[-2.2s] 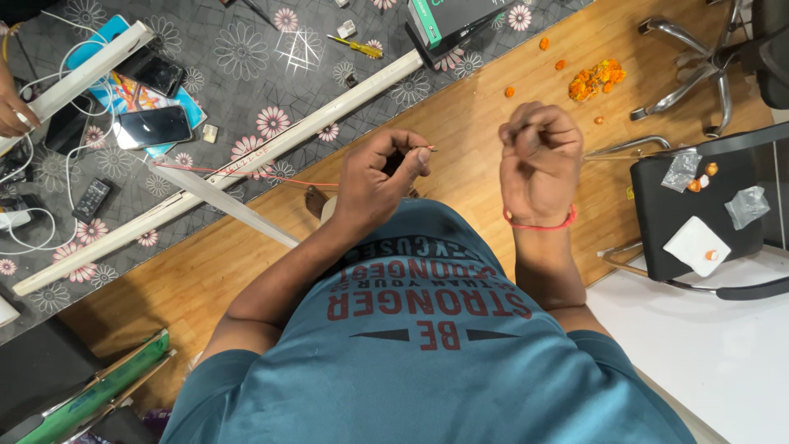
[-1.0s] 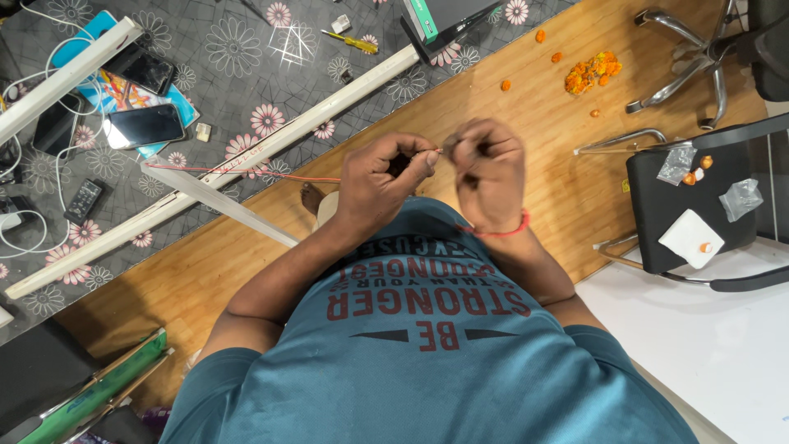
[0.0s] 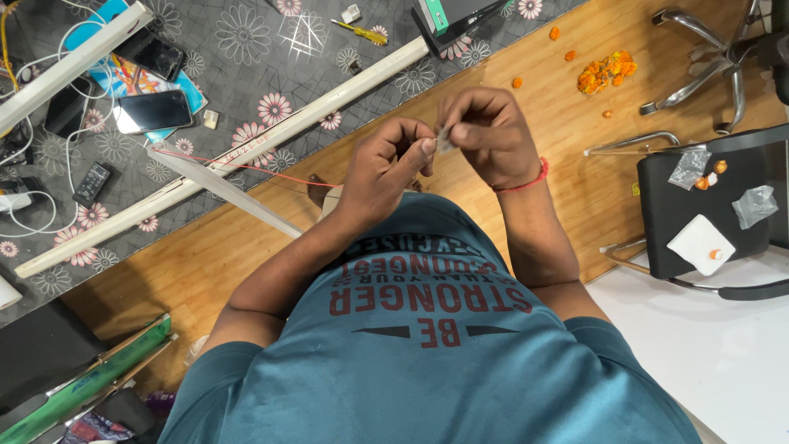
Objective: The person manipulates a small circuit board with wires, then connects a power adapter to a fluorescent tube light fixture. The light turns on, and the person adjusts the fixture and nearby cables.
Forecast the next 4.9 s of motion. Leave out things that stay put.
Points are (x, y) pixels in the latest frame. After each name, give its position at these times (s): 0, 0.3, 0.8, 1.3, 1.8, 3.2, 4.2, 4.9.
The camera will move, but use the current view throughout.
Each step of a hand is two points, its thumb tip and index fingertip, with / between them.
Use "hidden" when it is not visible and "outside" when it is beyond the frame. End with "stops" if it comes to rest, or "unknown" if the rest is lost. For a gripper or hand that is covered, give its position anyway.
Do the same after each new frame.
steel razor blade: (444, 142) (437, 159) (448, 146) (428, 161) (437, 155) (436, 148) (436, 159) (436, 170)
right hand: (458, 130)/(458, 125) (448, 149)/(447, 148) (461, 138)/(459, 134) (436, 158)/(437, 146) (448, 144)/(447, 143) (448, 139)/(446, 139) (451, 159)/(451, 148) (452, 163)/(452, 156)

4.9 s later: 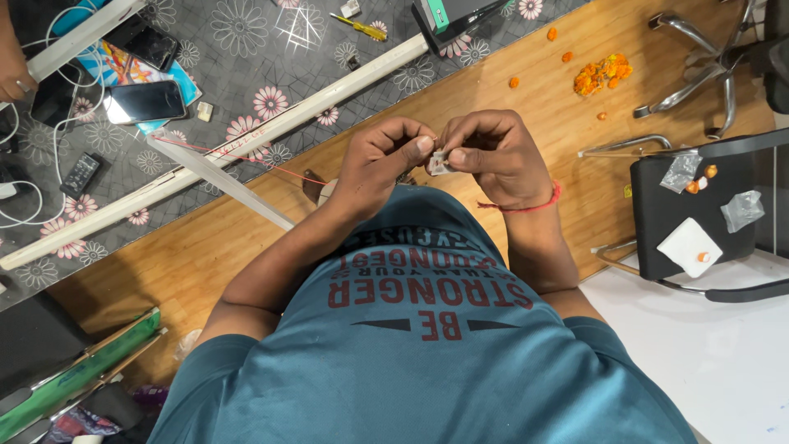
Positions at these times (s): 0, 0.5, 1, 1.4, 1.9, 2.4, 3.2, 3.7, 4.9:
steel razor blade: (439, 163) (434, 159) (436, 159) (438, 159) (470, 144) (437, 161) (431, 157) (436, 165) (438, 169)
left hand: (424, 140)/(434, 142) (425, 149)/(433, 149) (425, 150)/(432, 150) (428, 153)/(433, 154) (426, 141)/(434, 143) (423, 138)/(424, 132) (431, 146)/(431, 140) (436, 154)/(432, 147) (431, 159)/(432, 152)
right hand: (455, 155)/(455, 149) (452, 153)/(449, 145) (451, 152)/(452, 146) (452, 151)/(452, 143) (480, 139)/(485, 127) (451, 150)/(451, 136) (444, 149)/(443, 131) (445, 159)/(451, 148) (451, 159)/(453, 148)

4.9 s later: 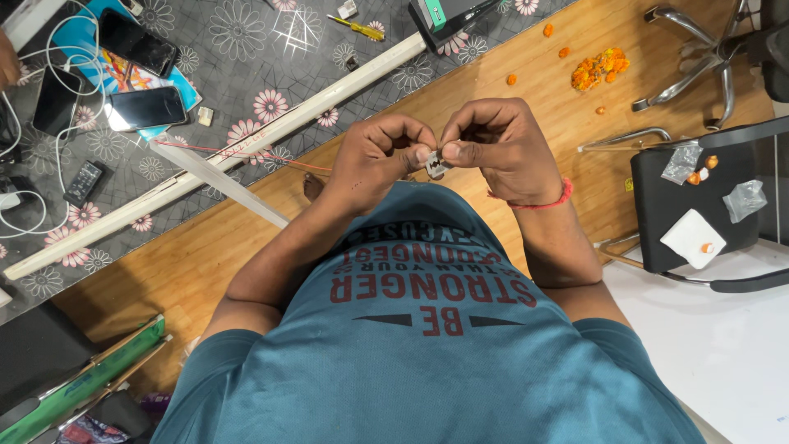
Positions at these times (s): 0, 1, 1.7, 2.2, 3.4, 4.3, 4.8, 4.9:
small green circuit board with red wires: (402, 147) (376, 114) (378, 118) (374, 142) (377, 156) (402, 149) (384, 112) (377, 102)
steel razor blade: (436, 163) (435, 142) (433, 134) (440, 125) (398, 127) (455, 120) (408, 109) (415, 102)
left hand: (429, 154)/(430, 147) (401, 102)/(404, 98) (409, 108)/(402, 98) (382, 108)/(378, 101) (391, 115)/(395, 110) (418, 111)/(417, 108) (397, 100)/(395, 87) (392, 98)/(389, 85)
right hand: (450, 153)/(451, 141) (443, 141)/(451, 131) (446, 130)/(444, 120) (451, 117)/(452, 106) (413, 116)/(415, 113) (478, 95)/(486, 102) (424, 106)/(427, 102) (425, 107)/(429, 99)

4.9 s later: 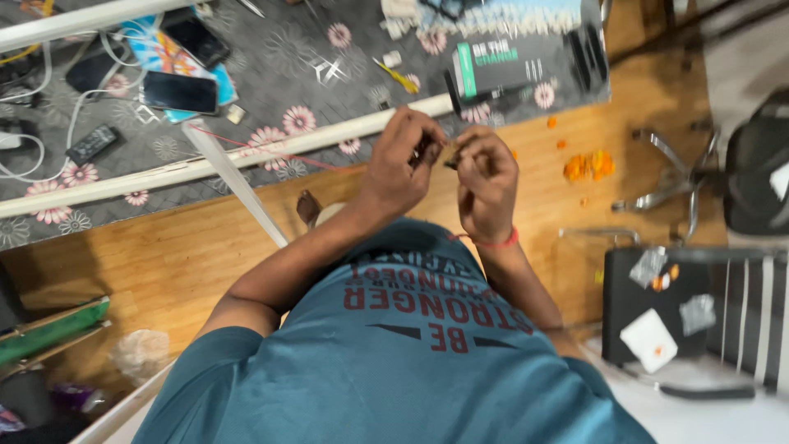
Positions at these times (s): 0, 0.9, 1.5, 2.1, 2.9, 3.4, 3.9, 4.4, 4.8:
small green circuit board with red wires: (422, 148) (358, 154) (298, 131) (234, 136) (233, 138) (300, 150) (385, 140) (401, 153) (399, 168)
steel razor blade: (452, 157) (388, 155) (321, 144) (270, 168) (257, 160) (335, 144) (402, 149) (432, 141) (429, 161)
left hand: (434, 148)/(436, 137) (365, 148)/(357, 144) (304, 131)/(299, 125) (251, 140)/(244, 128) (246, 134)/(231, 132) (306, 127)/(295, 119) (400, 143)/(393, 130) (420, 155)/(415, 145) (419, 164)/(413, 153)
right hand: (460, 162)/(465, 157) (399, 149)/(399, 143) (326, 141)/(326, 133) (280, 167)/(281, 156) (266, 155)/(266, 148) (341, 137)/(345, 131) (413, 149)/(413, 142) (449, 134)/(447, 128) (441, 149)/(442, 145)

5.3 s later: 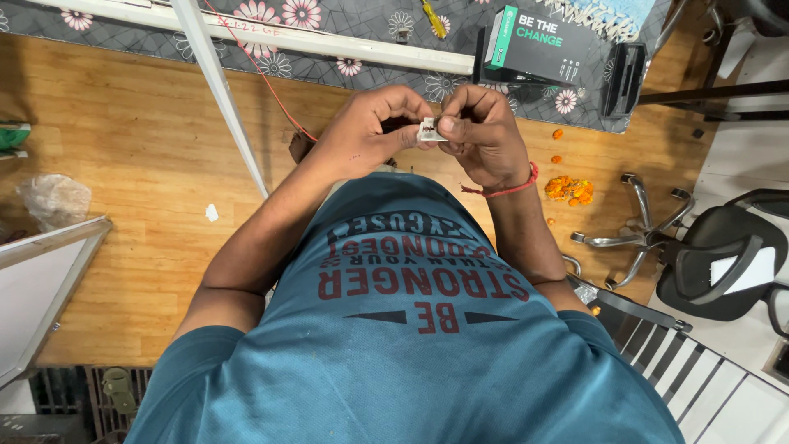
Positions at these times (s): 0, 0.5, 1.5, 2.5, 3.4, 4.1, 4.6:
small green circuit board with red wires: (401, 125) (416, 134) (409, 128) (411, 135) outside outside outside
steel razor blade: (430, 131) (461, 111) (435, 137) (437, 146) (469, 112) (441, 97) hidden
left hand: (426, 135)/(429, 120) (428, 141)/(433, 135) (428, 135)/(432, 127) (418, 134)/(424, 133) outside outside (157, 143)/(139, 142)
right hand: (445, 122)/(453, 121) (474, 94)/(475, 97) (448, 125)/(452, 125) (450, 134)/(451, 127) (483, 111)/(486, 119) (442, 85)/(441, 90) outside

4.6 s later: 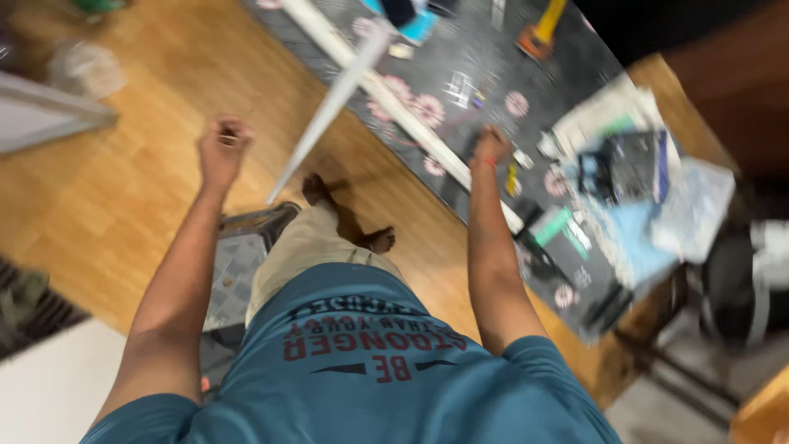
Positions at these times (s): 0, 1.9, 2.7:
left hand: (257, 128)/(245, 118) outside outside
right hand: (487, 105)/(491, 102) outside outside

